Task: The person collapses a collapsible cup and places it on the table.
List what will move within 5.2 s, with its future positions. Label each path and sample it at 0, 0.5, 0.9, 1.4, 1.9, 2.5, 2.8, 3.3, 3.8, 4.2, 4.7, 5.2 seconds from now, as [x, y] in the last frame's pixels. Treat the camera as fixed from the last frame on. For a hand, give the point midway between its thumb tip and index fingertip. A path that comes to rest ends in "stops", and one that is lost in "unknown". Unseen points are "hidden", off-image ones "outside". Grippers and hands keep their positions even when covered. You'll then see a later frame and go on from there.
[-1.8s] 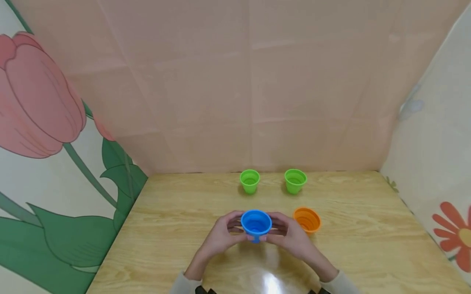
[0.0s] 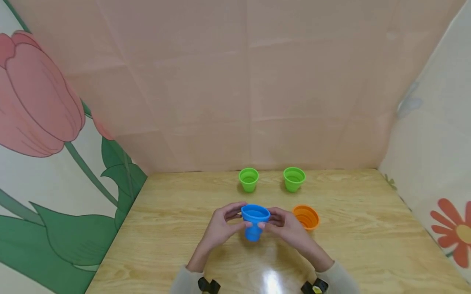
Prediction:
left hand: [258, 213] [254, 211] [250, 210] [250, 213] [247, 211] [248, 210] [249, 213] [250, 213] [252, 215] [254, 216] stops

